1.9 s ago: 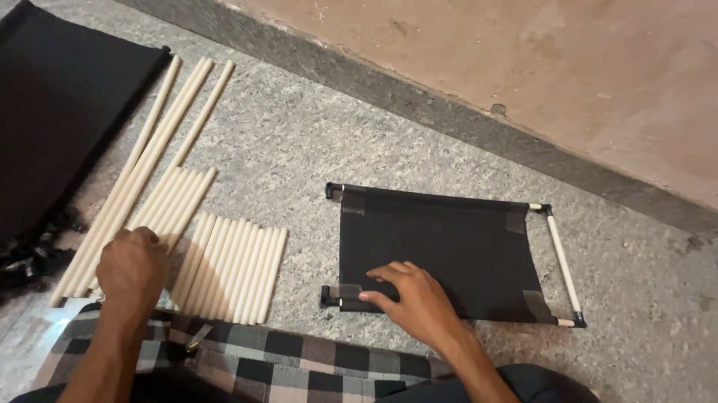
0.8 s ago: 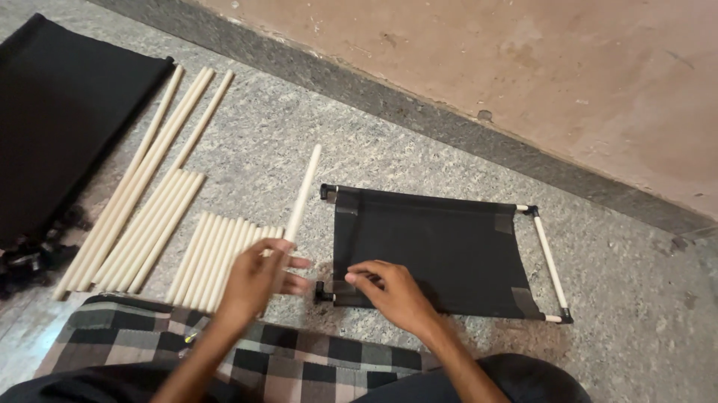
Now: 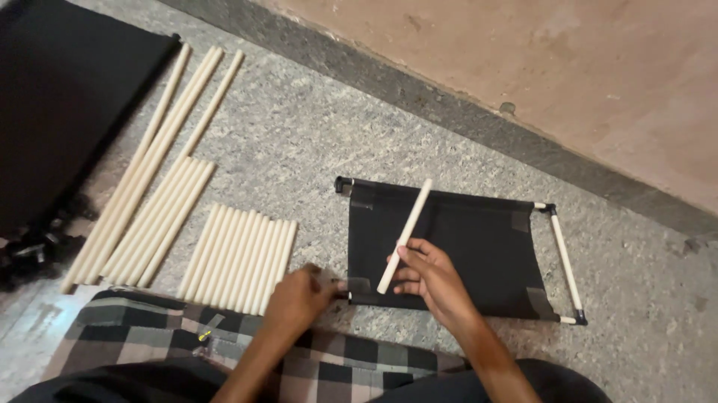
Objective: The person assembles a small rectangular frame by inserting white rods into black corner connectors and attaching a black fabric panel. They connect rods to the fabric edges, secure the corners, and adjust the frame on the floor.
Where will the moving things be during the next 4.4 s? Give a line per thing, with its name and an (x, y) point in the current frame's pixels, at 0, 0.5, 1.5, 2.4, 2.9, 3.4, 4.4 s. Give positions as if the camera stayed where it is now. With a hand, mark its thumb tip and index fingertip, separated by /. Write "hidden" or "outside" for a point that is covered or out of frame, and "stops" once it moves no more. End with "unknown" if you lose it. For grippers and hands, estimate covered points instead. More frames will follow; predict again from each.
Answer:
medium white rod: (405, 236) (372, 236) (359, 236) (349, 236) (341, 240) (338, 246) (330, 252)
left hand: (340, 284)/(318, 274) (333, 295)/(323, 293) (337, 313)/(331, 304) (338, 309)/(333, 310) (338, 311)/(333, 305) (338, 284)/(334, 286) (331, 286)/(332, 284)
right hand: (402, 249)/(394, 251) (356, 265)/(366, 242) (346, 275)/(358, 244) (340, 279)/(338, 265) (338, 285)/(335, 272) (355, 228)/(359, 209) (353, 185)/(345, 179)

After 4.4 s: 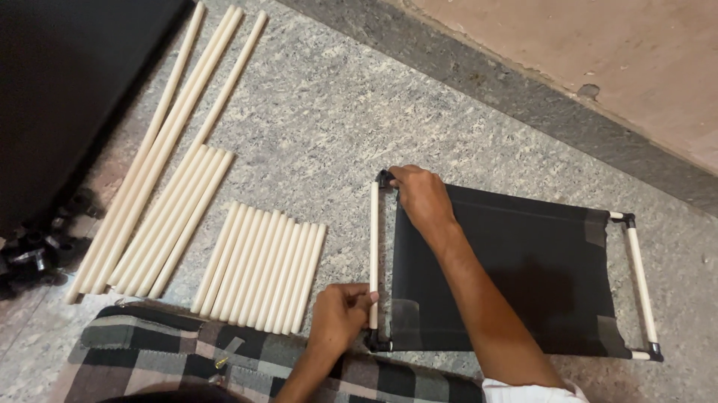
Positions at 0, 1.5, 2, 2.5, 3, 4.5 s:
medium white rod: (374, 255) (382, 266) stops
left hand: (375, 295)/(375, 291) (387, 305)/(387, 311) (384, 305)/(385, 311) (385, 306)/(385, 318) (386, 302)/(388, 315) (384, 301)/(386, 310)
right hand: (401, 178)/(391, 170) (395, 182)/(389, 179) (395, 181)/(387, 174) (396, 184)/(388, 177) (398, 187)/(387, 176) (379, 180)/(385, 178)

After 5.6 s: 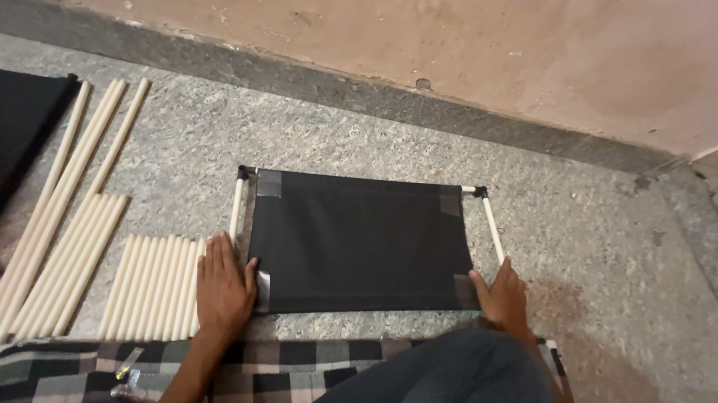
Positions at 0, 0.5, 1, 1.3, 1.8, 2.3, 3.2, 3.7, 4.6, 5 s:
black fabric panel with rods and corner connectors: (361, 244) (361, 242) (359, 245) (347, 240) (349, 237) (352, 238) (351, 236) (355, 239) stops
left hand: (254, 259)/(222, 233) (259, 254)/(228, 224) (223, 287)/(207, 281) (227, 295)/(214, 295) (231, 291)/(224, 295) (232, 293)/(225, 296) (227, 285)/(222, 290) (230, 289)/(225, 292) (232, 273)/(231, 286) (232, 274)/(229, 289)
right hand: (472, 273)/(508, 257) (461, 282)/(505, 260) (402, 226)/(407, 204) (290, 303)/(289, 269) (295, 315)/(289, 294) (309, 305)/(310, 303) (338, 291)/(328, 290) (338, 308)/(335, 298) (303, 174)/(300, 169) (312, 178)/(308, 173)

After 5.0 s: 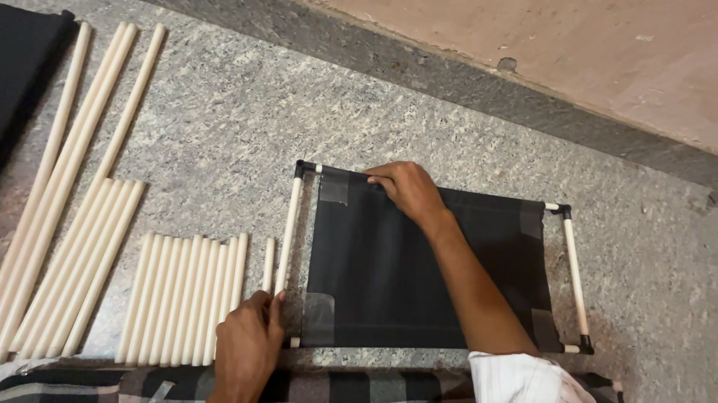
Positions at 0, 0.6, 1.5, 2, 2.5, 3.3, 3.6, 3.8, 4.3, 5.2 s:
black fabric panel with rods and corner connectors: (427, 263) (428, 271) (433, 277) (430, 263) (424, 260) (432, 262) (436, 259) (448, 260) (464, 280) (464, 280)
medium white rod: (286, 251) (287, 256) (292, 253) (285, 249) (289, 243) (291, 246) (289, 246) (306, 237) (301, 276) (301, 276)
left hand: (278, 295)/(272, 309) (279, 298)/(271, 311) (278, 294)/(269, 309) (274, 290)/(265, 303) (275, 288)/(267, 302) (278, 289)/(269, 300) (279, 287)/(270, 297) (277, 284)/(279, 291) (250, 302)/(247, 291) (216, 303)/(210, 301)
right hand: (373, 180)/(368, 172) (460, 210)/(451, 189) (534, 224)/(521, 211) (549, 223)/(547, 236) (539, 225)/(538, 229) (547, 226)/(545, 229) (557, 208)/(567, 214) (524, 191)/(544, 183) (403, 347)/(398, 310) (390, 323)/(375, 306)

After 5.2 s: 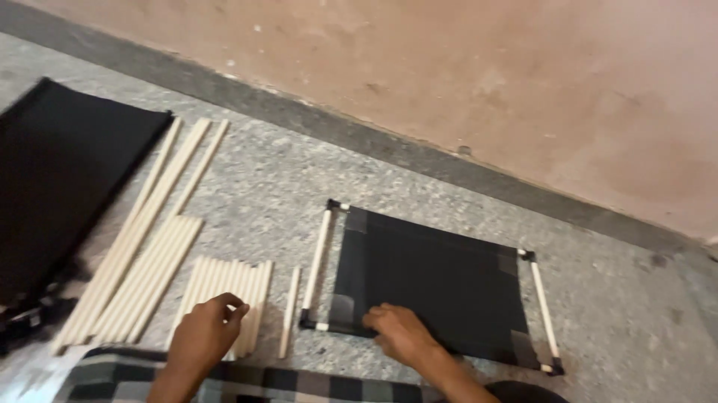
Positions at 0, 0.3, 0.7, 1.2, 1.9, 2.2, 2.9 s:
short white rod: (289, 312) (289, 312) (293, 305) (290, 299) (307, 329) (319, 318) (319, 324)
left hand: (244, 310)/(238, 311) (230, 329)/(233, 323) (287, 334)/(277, 331) (288, 328)/(279, 323) (301, 346)/(306, 330) (291, 337)/(300, 325) (282, 337)/(290, 321)
right hand: (379, 340)/(367, 325) (386, 338)/(371, 326) (363, 357)/(364, 330) (365, 342)/(364, 322) (308, 342)/(309, 323) (315, 327)/(313, 316) (315, 330)/(310, 318)

